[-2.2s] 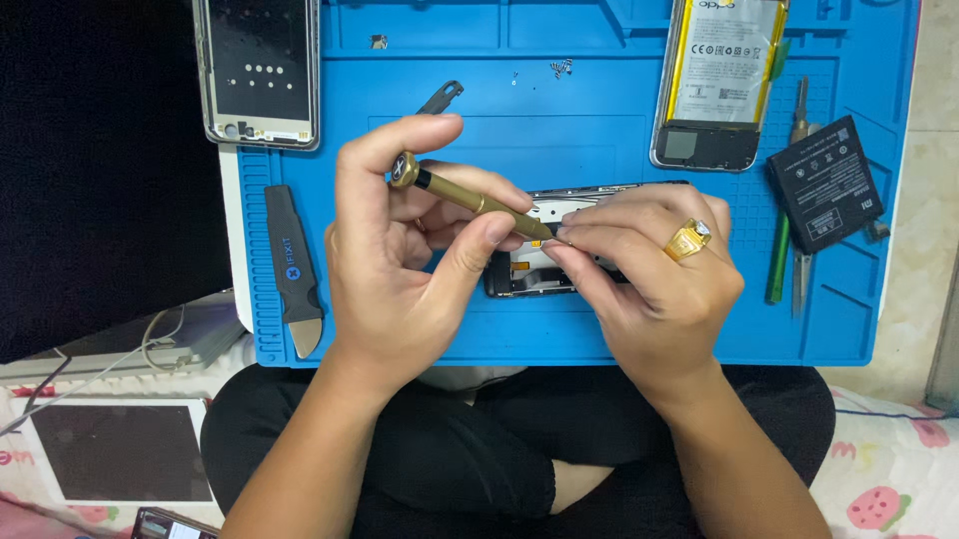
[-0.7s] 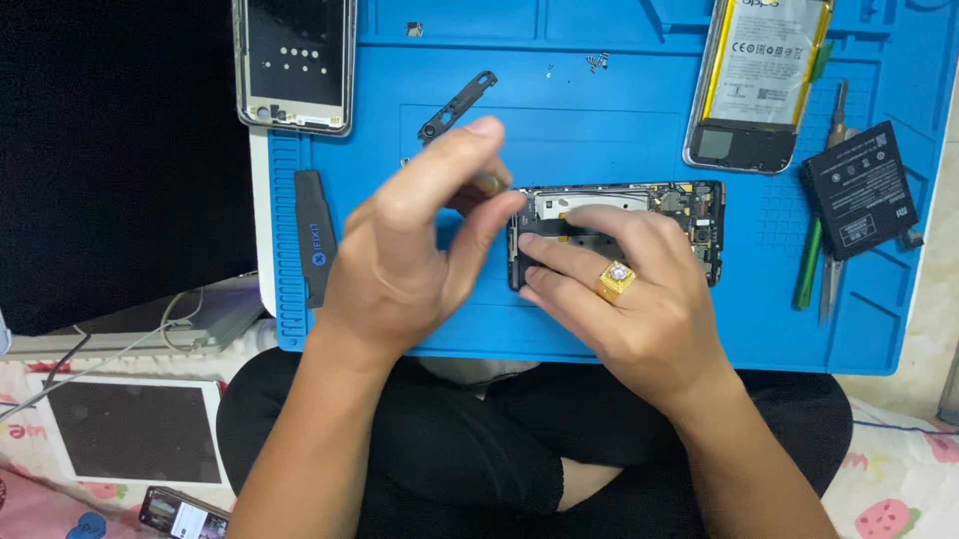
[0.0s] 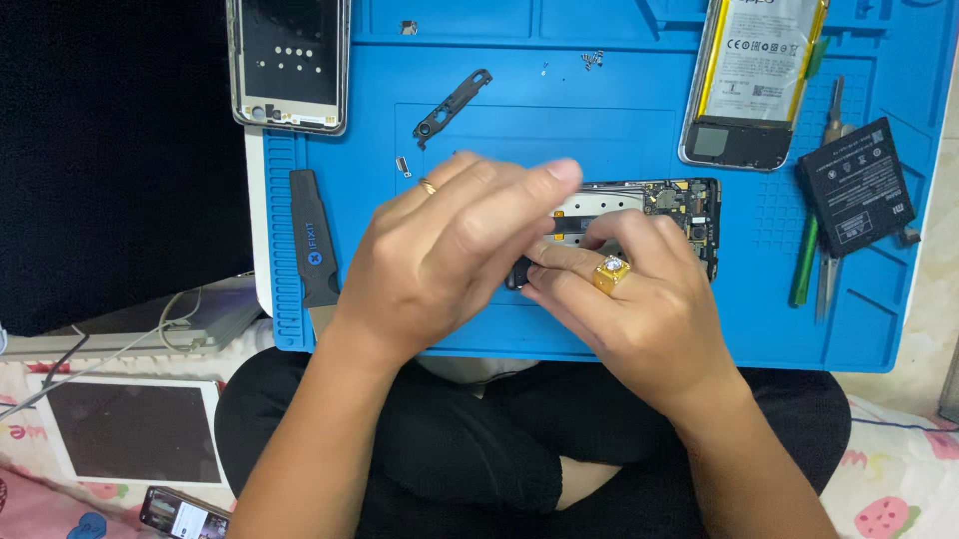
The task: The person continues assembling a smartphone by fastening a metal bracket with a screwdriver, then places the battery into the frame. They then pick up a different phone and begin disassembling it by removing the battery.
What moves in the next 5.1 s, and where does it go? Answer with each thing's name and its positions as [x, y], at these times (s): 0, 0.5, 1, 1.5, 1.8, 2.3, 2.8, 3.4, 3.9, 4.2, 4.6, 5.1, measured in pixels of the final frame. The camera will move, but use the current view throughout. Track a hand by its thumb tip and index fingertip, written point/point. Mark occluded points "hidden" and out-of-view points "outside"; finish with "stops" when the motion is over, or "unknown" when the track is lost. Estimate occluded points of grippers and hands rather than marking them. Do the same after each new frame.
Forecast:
gold precision screwdriver: hidden hidden hidden hidden hidden [496, 203] [513, 204] [514, 207] [540, 237] [531, 232] [524, 229] [539, 242]
left hand: [545, 211]/[554, 172] [544, 211]/[584, 191] [553, 206]/[591, 173] [555, 205]/[592, 169] [557, 209]/[593, 181] [526, 221]/[434, 106] [560, 242]/[487, 134] [559, 246]/[485, 139] [563, 265]/[535, 178] [562, 262]/[510, 165] [561, 264]/[497, 158] [566, 275]/[520, 185]
right hand: [531, 275]/[549, 282] [523, 277]/[547, 280] [525, 274]/[542, 277] [521, 280]/[547, 276] [523, 278]/[554, 279] [550, 257]/[577, 258] [550, 258]/[581, 263] [548, 258]/[580, 263] [554, 253]/[586, 255] [552, 259]/[587, 261] [553, 261]/[591, 265] [536, 272]/[570, 226]

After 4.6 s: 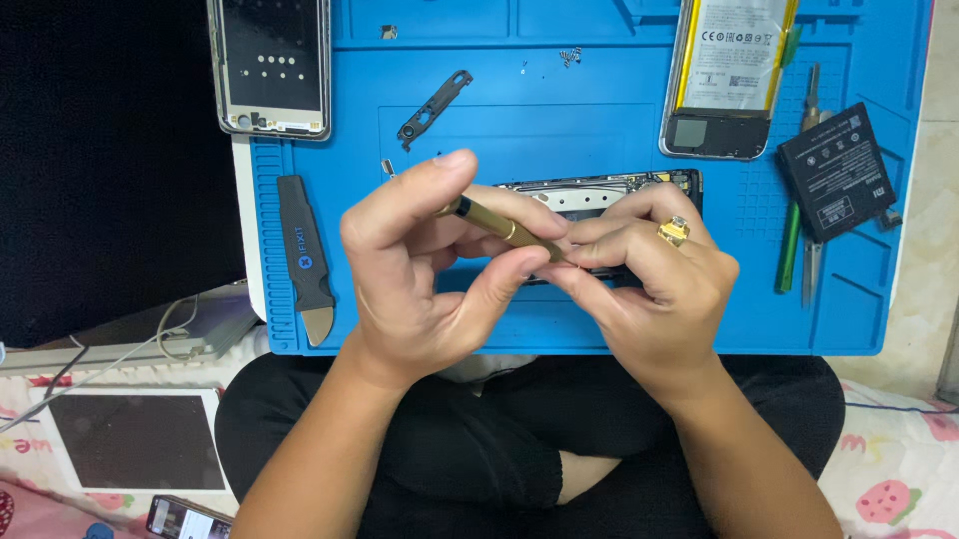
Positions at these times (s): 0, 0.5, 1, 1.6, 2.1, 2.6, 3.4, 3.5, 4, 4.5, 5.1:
gold precision screwdriver: [498, 225] [514, 237] hidden hidden hidden hidden hidden hidden hidden [451, 68] outside
left hand: [538, 257]/[464, 156] [545, 268]/[489, 181] [528, 215]/[497, 175] [536, 213]/[529, 180] [531, 233]/[571, 210] [537, 229]/[570, 209] [560, 234]/[577, 206] [547, 230]/[573, 209] [557, 234]/[578, 202] [473, 78]/outside outside
right hand: [535, 255]/[572, 258] [519, 267]/[550, 221] [504, 266]/[533, 214] [505, 264]/[526, 225] [508, 261]/[530, 191] [506, 259]/[531, 203] [509, 263]/[533, 208] [507, 263]/[536, 208] [505, 267]/[532, 204] [512, 276]/[524, 214] [516, 278]/[529, 214]

